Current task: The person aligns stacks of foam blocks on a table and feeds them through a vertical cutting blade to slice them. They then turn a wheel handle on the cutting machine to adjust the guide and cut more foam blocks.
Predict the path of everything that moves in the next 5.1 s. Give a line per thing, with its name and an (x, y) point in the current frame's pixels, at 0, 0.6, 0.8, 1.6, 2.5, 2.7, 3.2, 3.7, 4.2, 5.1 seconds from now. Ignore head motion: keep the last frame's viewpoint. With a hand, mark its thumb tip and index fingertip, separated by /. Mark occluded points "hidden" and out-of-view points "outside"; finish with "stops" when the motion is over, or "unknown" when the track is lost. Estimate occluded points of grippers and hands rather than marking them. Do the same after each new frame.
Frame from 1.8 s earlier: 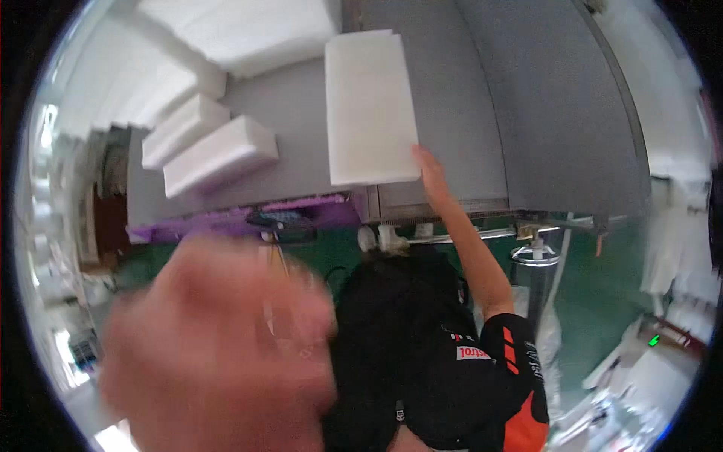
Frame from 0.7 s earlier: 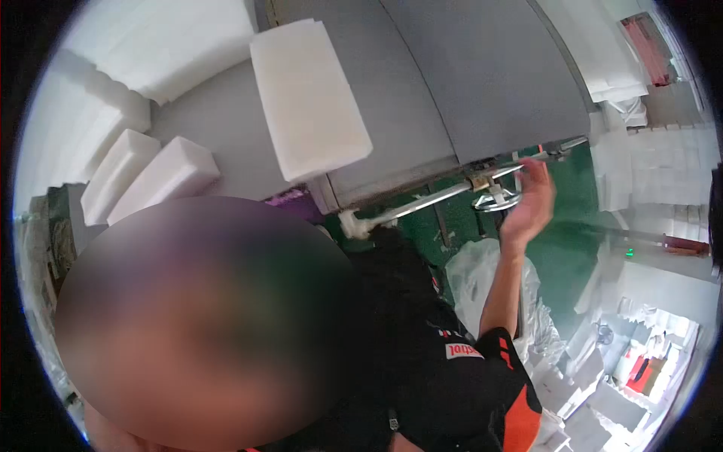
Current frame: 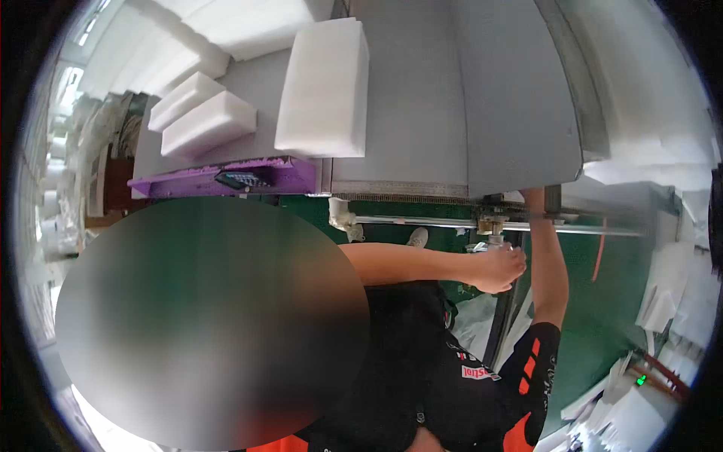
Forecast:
chrome handwheel: (495, 249) (490, 245) (485, 253) (395, 246) (366, 245) stops
grey metal guide fence: (522, 96) (506, 65) (501, 67) (442, 88) (420, 107) (415, 101) (382, 115) (386, 118) stops
left hand: (508, 283)/(521, 266) (511, 265)/(514, 258) (471, 263)/(481, 252) (419, 271)/(426, 256) (395, 258)/(394, 252) (391, 253)/(393, 246) (377, 254)/(378, 250) stops
right hand: (543, 160)/(532, 147) (543, 153)/(537, 138) (543, 157)/(538, 142) (471, 138)/(455, 138) (415, 149)/(418, 134) (406, 149)/(407, 134) (378, 147)/(378, 132) (383, 149)/(383, 133) (384, 150)/(383, 134) (379, 148)/(375, 134)

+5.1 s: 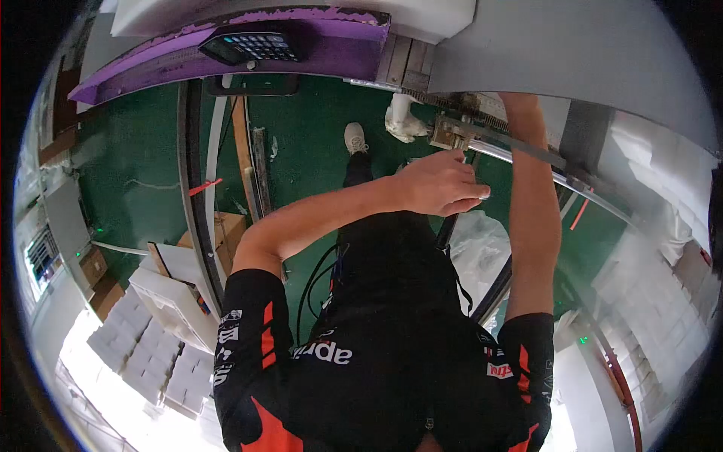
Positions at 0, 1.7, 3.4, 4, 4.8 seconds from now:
white foam stack: (418, 15) (418, 15) (418, 15) outside outside
grey metal guide fence: (571, 51) (573, 49) outside hidden hidden
right hand: (479, 51)/(482, 32) (479, 46)/(485, 30) (529, 66)/(519, 54) (438, 164)/(439, 131) outside/(400, 16)

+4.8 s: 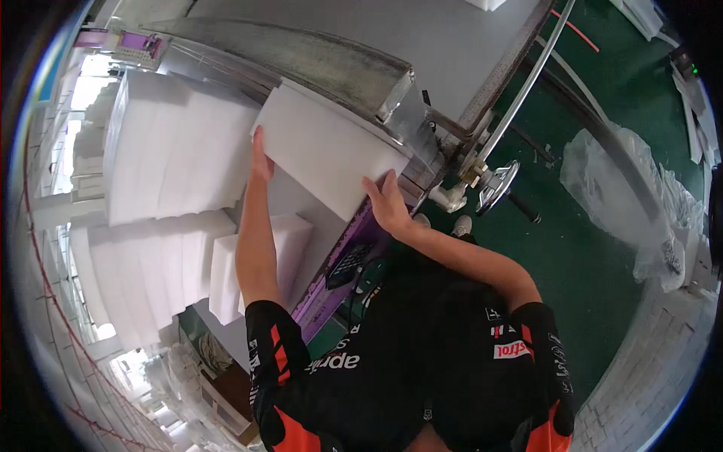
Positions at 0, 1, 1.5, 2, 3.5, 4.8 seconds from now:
white foam stack: (328, 147) (324, 135) (325, 140) (331, 145) (229, 145) (229, 145)
white foam stack: (285, 251) (285, 251) (285, 251) (285, 251) (305, 199) (312, 142)
left hand: (260, 129)/(273, 126) (295, 179)/(311, 159) (291, 169)/(301, 154) (287, 169)/(293, 156) (230, 219)/(216, 177) (273, 172)/(270, 158)
right hand: (364, 181)/(378, 184) (311, 203)/(305, 168) (311, 193)/(304, 163) (432, 158)/(426, 116) (312, 230)/(315, 166) (339, 227)/(358, 177)

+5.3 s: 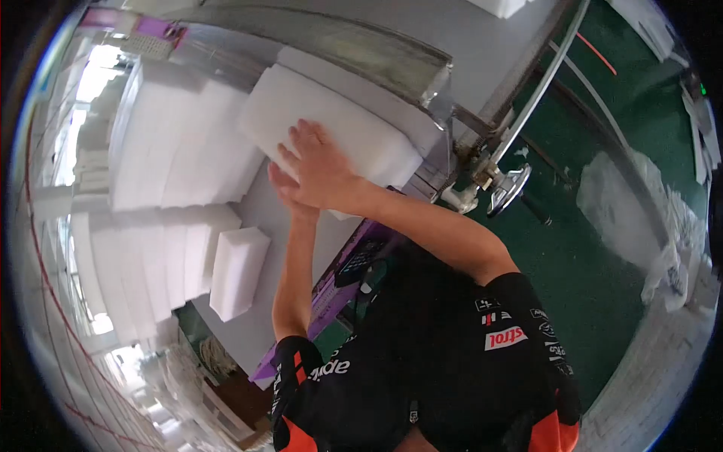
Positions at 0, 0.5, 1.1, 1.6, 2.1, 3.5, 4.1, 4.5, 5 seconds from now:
white foam stack: (333, 133) (334, 134) (342, 135) (352, 135) (354, 131) (348, 120) (349, 119) (348, 120) (344, 111)
grey sliding table with purple edge: (258, 209) (258, 209) (258, 209) (258, 209) (254, 195) (246, 200) (248, 199) (250, 201) (252, 205)
left hand: (282, 168)/(286, 146) (314, 165)/(303, 140) (289, 152)/(287, 131) (277, 141)/(276, 131) (271, 144)/(274, 132) (262, 140)/(266, 125) (264, 143)/(264, 129) (265, 145)/(263, 131) (270, 137)/(270, 125)
right hand: (289, 176)/(289, 143) (295, 177)/(288, 150) (288, 170)/(280, 143) (285, 170)/(267, 142) (286, 170)/(266, 142) (291, 176)/(269, 151) (294, 180)/(272, 159) stops

